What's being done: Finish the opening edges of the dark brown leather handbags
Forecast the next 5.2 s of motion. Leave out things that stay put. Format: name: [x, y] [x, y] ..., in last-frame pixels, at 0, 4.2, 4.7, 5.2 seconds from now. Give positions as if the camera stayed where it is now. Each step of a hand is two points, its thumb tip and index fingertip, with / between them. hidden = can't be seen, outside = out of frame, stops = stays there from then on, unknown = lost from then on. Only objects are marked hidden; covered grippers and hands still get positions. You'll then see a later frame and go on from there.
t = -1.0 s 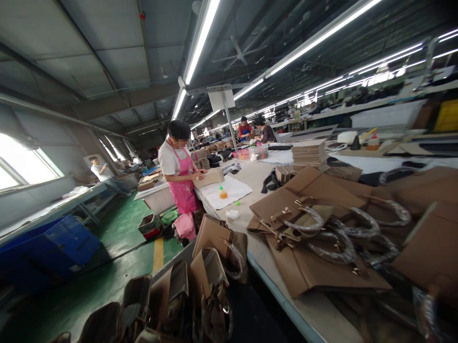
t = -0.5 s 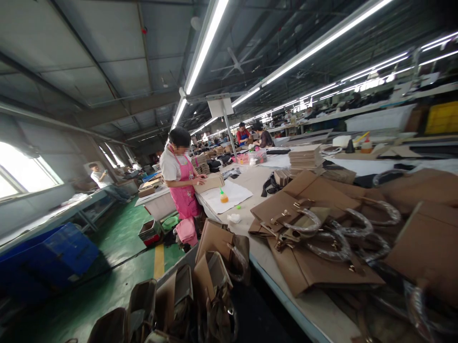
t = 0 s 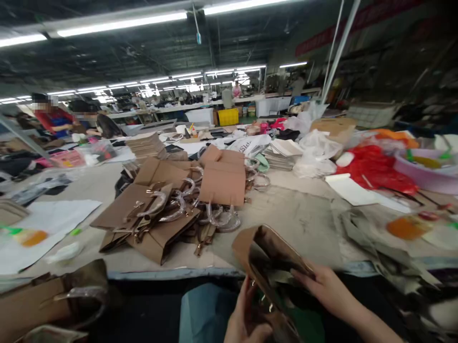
brown leather handbag: [276, 281] [226, 183] stops
brown leather handbag: hidden outside [149, 330] [247, 269]
left hand: [270, 325]/[249, 272] outside unknown

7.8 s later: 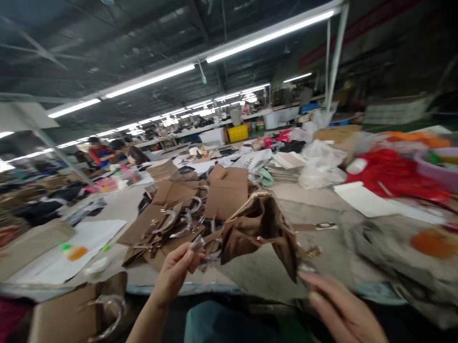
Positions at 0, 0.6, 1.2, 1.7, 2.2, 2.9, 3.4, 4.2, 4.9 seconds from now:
brown leather handbag: [259, 236] [250, 250] [245, 251] [246, 254] [245, 249] [245, 249] [246, 251] stops
left hand: [200, 252]/[204, 253] [235, 251]/[227, 230] [226, 250]/[228, 239] [229, 245]/[228, 236] [228, 240]/[228, 237] [228, 241]/[228, 239] [230, 242]/[230, 242] [236, 235]/[232, 245] [242, 238]/[236, 239]
right hand: [306, 304]/[289, 284] outside/[237, 314] [247, 248]/[241, 248] [245, 239]/[251, 242] [243, 227]/[249, 230] [244, 223]/[248, 225] [244, 223]/[247, 223] [251, 219]/[246, 217] [252, 218]/[253, 222]

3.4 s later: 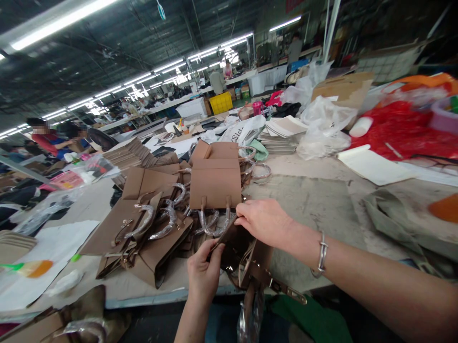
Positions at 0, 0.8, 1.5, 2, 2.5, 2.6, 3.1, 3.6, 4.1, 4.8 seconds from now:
brown leather handbag: [245, 255] [248, 253] [249, 253] [252, 252] [253, 253] [254, 253] [255, 249] [262, 251] [259, 252] [259, 258]
left hand: [222, 246]/[223, 245] [229, 236]/[226, 248] [238, 239]/[230, 240] [241, 221]/[235, 232] [242, 221]/[239, 228] [245, 221]/[246, 219] [247, 210]/[243, 217] [256, 209]/[249, 212] [250, 206]/[243, 214] [226, 245]/[212, 244]
right hand: [239, 219]/[242, 217] [248, 213]/[241, 210] [248, 210]/[251, 215] [260, 207]/[255, 208] [259, 205]/[258, 211] [259, 205]/[259, 211] [282, 214]/[276, 194] [277, 314]/[280, 259] [277, 306]/[280, 254] [312, 240]/[283, 219]

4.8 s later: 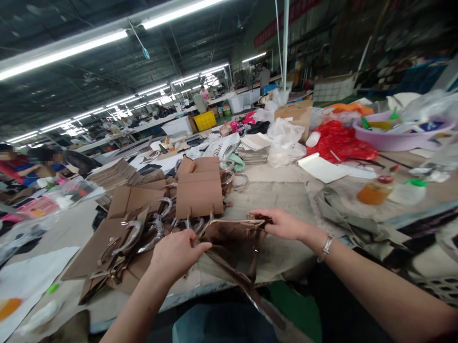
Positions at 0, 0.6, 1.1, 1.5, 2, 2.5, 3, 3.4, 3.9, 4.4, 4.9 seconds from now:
brown leather handbag: [233, 248] [239, 251] stops
left hand: [207, 240]/[196, 242] [231, 230]/[234, 226] [231, 229]/[233, 222] [231, 231]/[235, 226] [234, 231]/[232, 238] [235, 234]/[232, 241] [236, 238]/[237, 237] [239, 237]/[239, 237] [234, 229]/[233, 233] [231, 226]/[230, 230] [231, 225]/[230, 230]
right hand: [271, 228]/[250, 215] [253, 229]/[244, 220] [252, 224]/[243, 221] [253, 228]/[244, 228] [256, 229]/[245, 228] [257, 233]/[246, 232] [253, 233]/[244, 232] [253, 233]/[245, 236] [247, 231]/[241, 215] [243, 224]/[243, 226] [239, 226]/[241, 229]

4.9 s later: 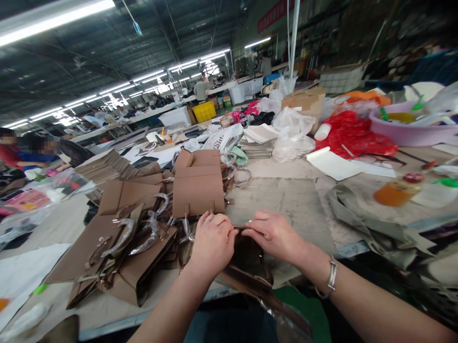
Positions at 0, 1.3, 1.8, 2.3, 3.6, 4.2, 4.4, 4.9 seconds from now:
left hand: [234, 230]/[233, 235] [230, 227]/[227, 232] [225, 237]/[223, 223] [221, 232]/[230, 224] [220, 231]/[220, 230] [220, 228]/[220, 232] stops
right hand: [244, 231]/[246, 233] [248, 231]/[256, 239] [241, 226]/[249, 232] [252, 234]/[265, 237] [236, 226]/[242, 229] [236, 222]/[245, 227] [234, 221]/[243, 226] [230, 219]/[235, 223]

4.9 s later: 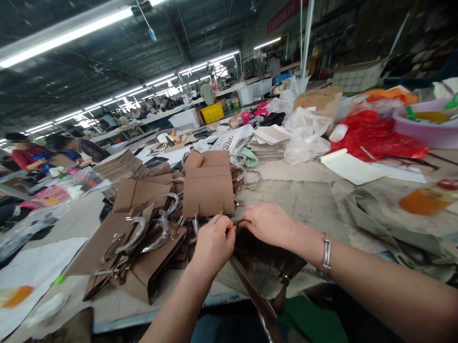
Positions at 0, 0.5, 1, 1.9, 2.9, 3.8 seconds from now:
brown leather handbag: [260, 261] [257, 268] [260, 266] [259, 268] [252, 272] [250, 275]
left hand: [231, 228]/[230, 232] [229, 237]/[227, 234] [231, 234]/[233, 233] [223, 233]/[223, 240] [223, 236]/[225, 234] [220, 234]/[226, 231]
right hand: [243, 222]/[247, 226] [246, 224]/[251, 228] [249, 226]/[241, 223] [234, 227]/[234, 228] [236, 226]/[236, 230] [232, 226]/[235, 231]

